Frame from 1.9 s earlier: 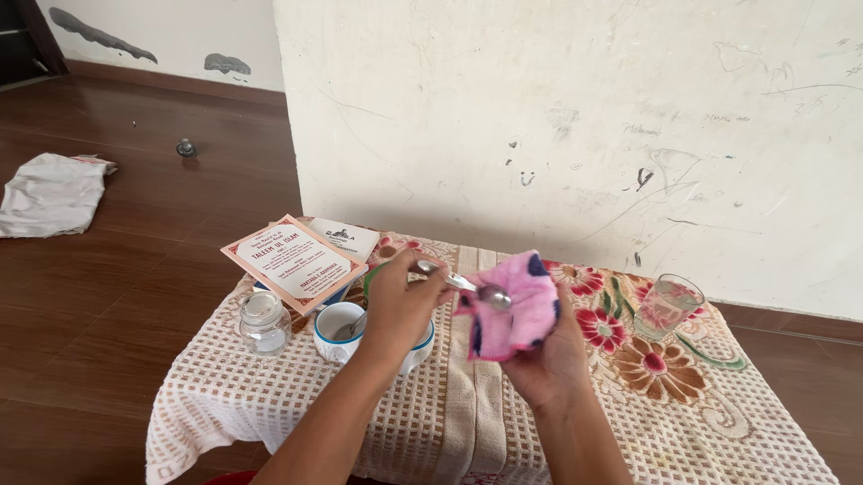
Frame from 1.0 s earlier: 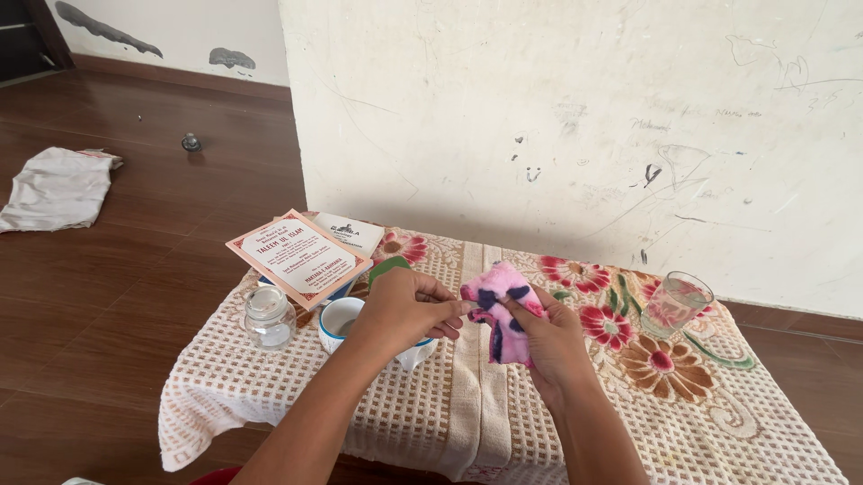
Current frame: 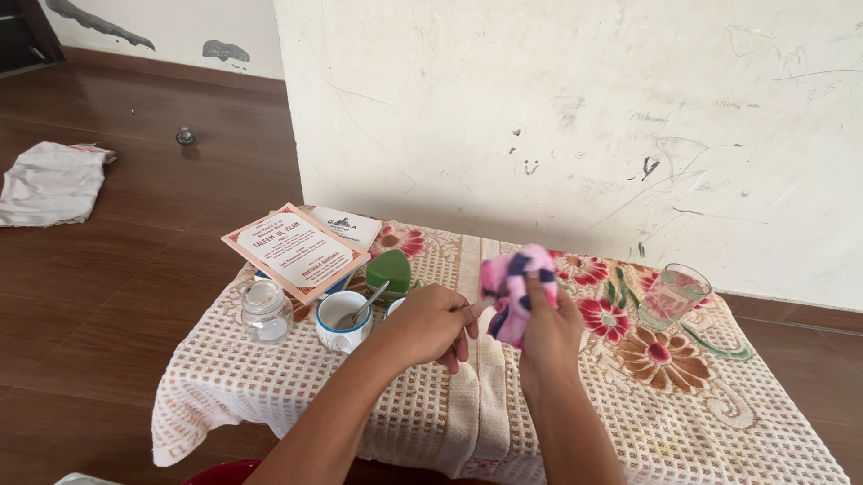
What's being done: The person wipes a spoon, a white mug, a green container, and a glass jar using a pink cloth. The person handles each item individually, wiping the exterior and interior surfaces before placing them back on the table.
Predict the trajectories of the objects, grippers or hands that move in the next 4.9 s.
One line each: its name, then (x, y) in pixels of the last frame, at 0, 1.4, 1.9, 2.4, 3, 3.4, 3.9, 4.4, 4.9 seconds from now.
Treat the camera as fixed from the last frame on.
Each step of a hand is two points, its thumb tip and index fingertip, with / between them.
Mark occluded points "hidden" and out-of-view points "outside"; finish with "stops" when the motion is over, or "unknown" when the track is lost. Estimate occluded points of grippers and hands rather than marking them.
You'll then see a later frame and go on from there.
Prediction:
pink cloth with dark spots: (518, 288) (467, 320) (476, 323) (480, 320) (504, 311) (476, 308) (472, 329) (472, 363) (501, 365)
metal spoon: (483, 306) hidden (479, 360) (440, 340) (444, 338) (441, 326) (438, 312) (434, 297) (449, 292)
left hand: (479, 306)/(469, 342) (450, 275)/(448, 307) (454, 293)/(457, 286) (459, 311)/(455, 286) (463, 346)/(453, 288) (463, 326)/(453, 270) (447, 276)/(455, 282) (419, 251)/(422, 251) (408, 253)/(408, 253)
right hand: (538, 278)/(528, 278) (478, 292)/(479, 326) (486, 292)/(471, 313) (506, 302)/(477, 298) (536, 301)/(515, 296) (492, 282)/(461, 295) (474, 306)/(464, 298) (456, 338)/(443, 330) (481, 332)/(477, 329)

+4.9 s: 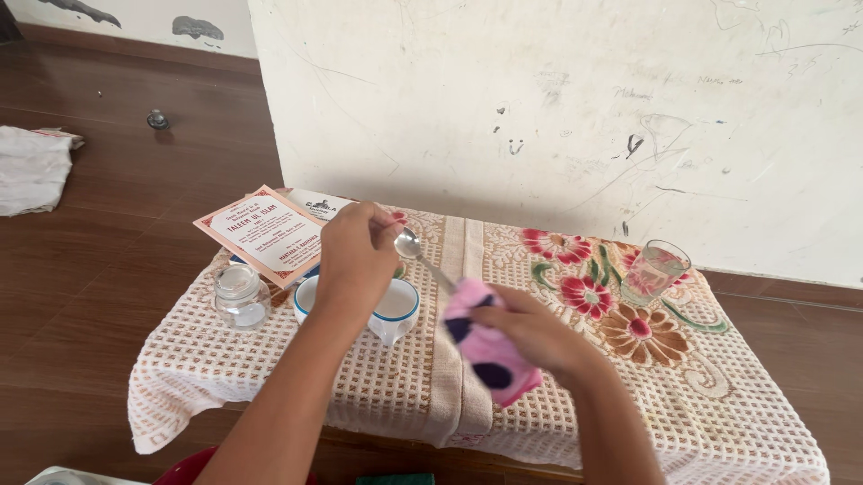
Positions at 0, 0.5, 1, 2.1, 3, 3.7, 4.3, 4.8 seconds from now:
pink cloth with dark spots: (488, 345) (562, 352) (494, 304) (486, 298) (440, 283) (433, 293) (462, 267) (497, 304)
metal spoon: (434, 271) (498, 327) (525, 339) stops
white mug with blue rim: (394, 310) (407, 309) (418, 296) (455, 304) (432, 265) (433, 256) (447, 275) (462, 287)
left hand: (393, 234)/(393, 234) (414, 346)/(399, 316) (426, 306)/(421, 303) (444, 280)/(455, 286) (420, 271)/(436, 260) (403, 245)/(404, 244) (435, 258)/(444, 261) (432, 274)/(454, 273)
right hand: (468, 312)/(465, 309) (552, 327)/(565, 336) (500, 285)/(509, 267) (492, 257)/(461, 272) (429, 293)/(436, 258) (433, 310)/(427, 267) (458, 269)/(464, 240) (517, 250)/(484, 259)

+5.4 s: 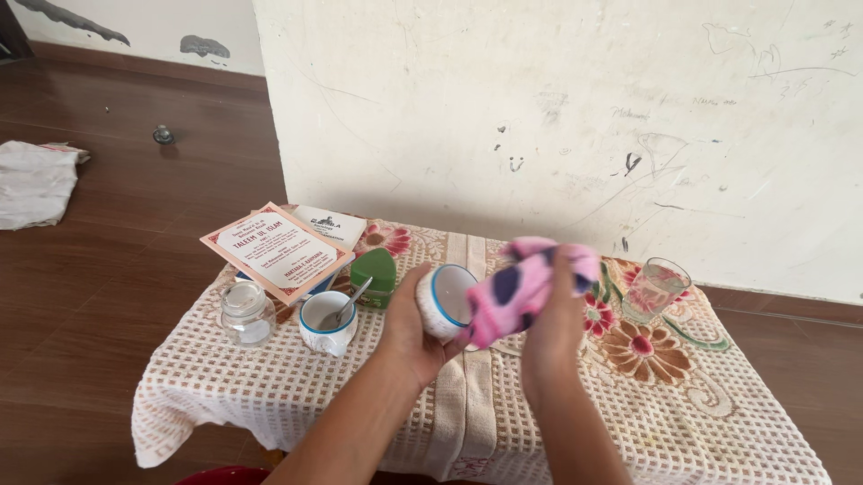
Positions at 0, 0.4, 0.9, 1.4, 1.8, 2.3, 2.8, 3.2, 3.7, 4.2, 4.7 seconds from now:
pink cloth with dark spots: (523, 288) (463, 281) (416, 328) (458, 303) (575, 283) (451, 335) (518, 332) (461, 304) (452, 345) (429, 336) (444, 306)
white mug with blue rim: (446, 300) (436, 308) (416, 306) (429, 303) (439, 290) (453, 308) (439, 298) (429, 292) (434, 314) (413, 310) (403, 306)
left hand: (423, 263)/(456, 276) (422, 266)/(460, 274) (414, 266)/(428, 290) (440, 251)/(446, 298) (429, 241)/(427, 295) (457, 265)/(466, 301) (435, 250)/(440, 306) (430, 243)/(443, 289) (438, 273)/(447, 299) (421, 266)/(421, 313) (415, 254)/(426, 299)
right hand: (556, 255)/(531, 258) (443, 285)/(476, 263) (401, 348)/(417, 328) (446, 318)/(436, 326) (572, 262)/(588, 255) (458, 330)/(456, 318) (519, 305)/(506, 307) (466, 317)/(463, 286) (447, 307)/(439, 308) (442, 342)/(421, 325) (447, 331)/(438, 304)

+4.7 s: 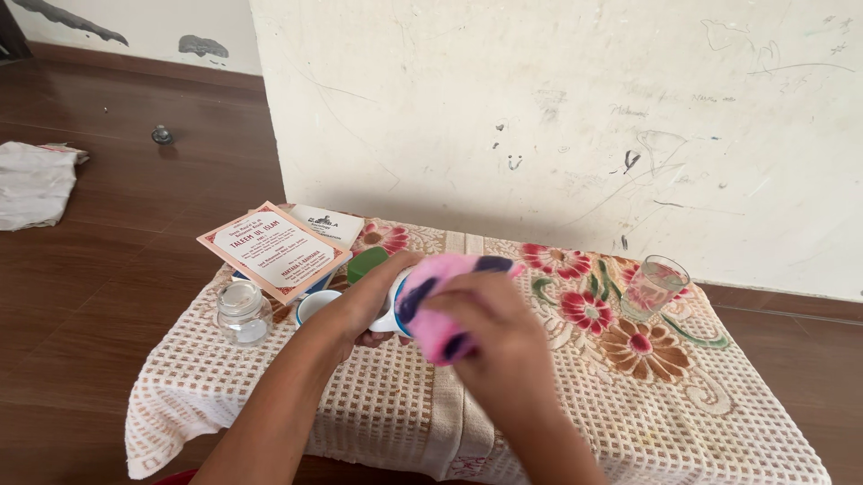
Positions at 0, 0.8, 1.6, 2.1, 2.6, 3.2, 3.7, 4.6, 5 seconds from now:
pink cloth with dark spots: (442, 304) (452, 329) (377, 330) (404, 321) (468, 306) (445, 323) (484, 362) (564, 378) (572, 359)
white mug with blue rim: (402, 304) (422, 298) (380, 303) (387, 279) (397, 297) (411, 307) (458, 315) (546, 326) (549, 329)
metal spoon: (345, 305) (345, 305) (345, 305) (345, 305) (345, 305) (345, 305) (345, 305) (354, 294) (358, 290)
left hand: (413, 253)/(424, 298) (423, 253)/(430, 291) (403, 249)/(414, 286) (416, 259)/(396, 304) (397, 249)/(389, 316) (420, 269)/(399, 308) (437, 275)/(462, 324) (373, 300)/(362, 296) (364, 301)/(362, 274)
right hand: (445, 330)/(436, 303) (462, 318)/(446, 311) (362, 350)/(380, 320) (389, 324)/(390, 312) (494, 313)/(473, 291) (450, 335)/(445, 328) (448, 361)/(458, 325) (535, 356)/(555, 332) (551, 311)/(567, 320)

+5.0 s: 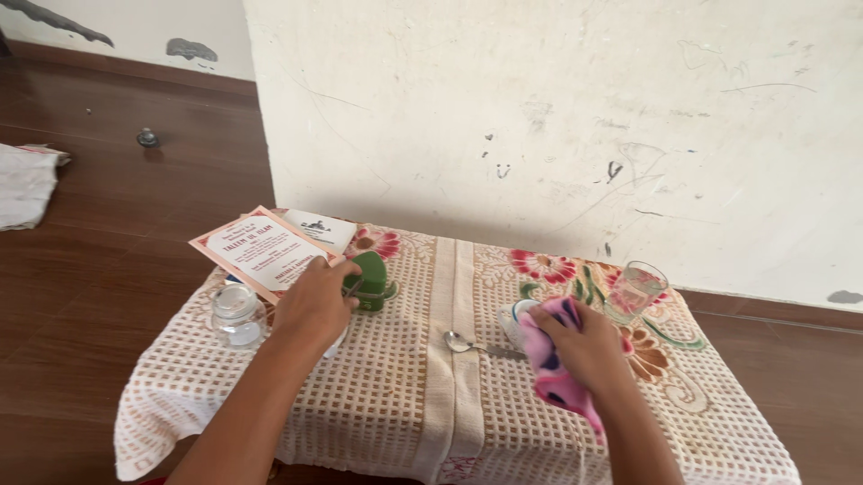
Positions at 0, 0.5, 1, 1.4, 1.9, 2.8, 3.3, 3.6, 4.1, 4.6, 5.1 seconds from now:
pink cloth with dark spots: (556, 356) (493, 334) (456, 309) (472, 328) (467, 324) (457, 341) (431, 359) (450, 346) (450, 335) (454, 344) (451, 342)
metal spoon: (351, 288) (364, 259) (437, 280) (439, 296) (442, 317) (435, 322) (436, 297) (439, 309) (426, 325) (437, 335) (432, 314)
left hand: (355, 300)/(353, 274) (356, 241)/(344, 248) (422, 276)/(411, 285) (456, 344)/(465, 354) (440, 330)/(430, 357) (439, 333)/(425, 363) (429, 317)/(429, 331) (431, 333)/(432, 352) (422, 338)/(414, 366) (432, 339)/(414, 370) (437, 323)/(421, 356)
right hand: (535, 310)/(550, 318) (518, 288)/(499, 302) (479, 282)/(468, 279) (475, 280)/(475, 315) (461, 295)/(457, 296) (458, 293)/(452, 313) (452, 307)/(434, 310) (462, 299)/(452, 302) (484, 272)/(444, 283) (458, 292)/(456, 298) (452, 295)/(444, 303)

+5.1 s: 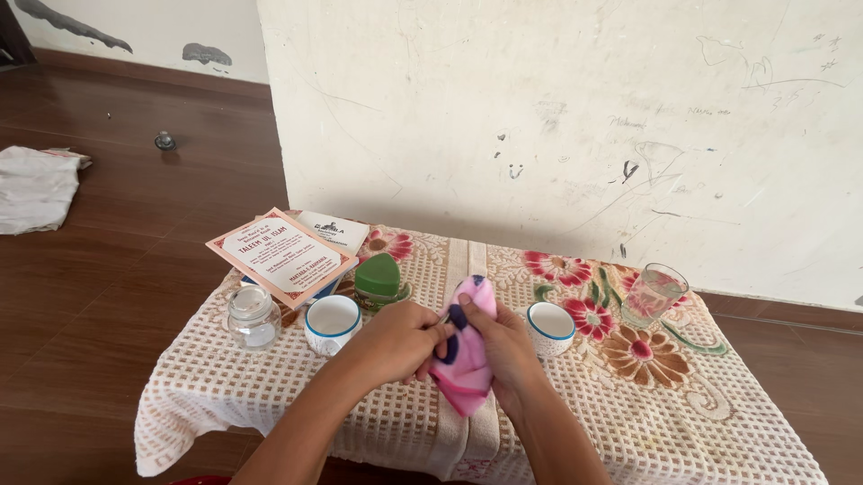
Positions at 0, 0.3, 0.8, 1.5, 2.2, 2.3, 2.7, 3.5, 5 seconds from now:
pink cloth with dark spots: (465, 348) (474, 349) (470, 354) (464, 334) (497, 357) (504, 346) (487, 343) (447, 343) (453, 363)
metal spoon: (446, 319) (459, 316) (451, 328) (440, 317) (447, 315) (447, 313) (449, 323) (458, 293) (429, 295)
left hand: (451, 328)/(435, 361) (455, 331)/(440, 363) (453, 340)/(439, 371) (440, 328)/(431, 358) (438, 329)/(423, 358) (436, 327)/(421, 356) (444, 334)/(423, 362) (440, 317)/(446, 328) (428, 286)/(426, 283)
right hand: (466, 300)/(458, 308) (486, 293)/(471, 315) (473, 296)/(457, 317) (496, 283)/(466, 282) (497, 308)/(485, 290) (508, 303)/(496, 283) (460, 325)/(459, 295) (470, 281)/(433, 295) (439, 312)/(452, 311)

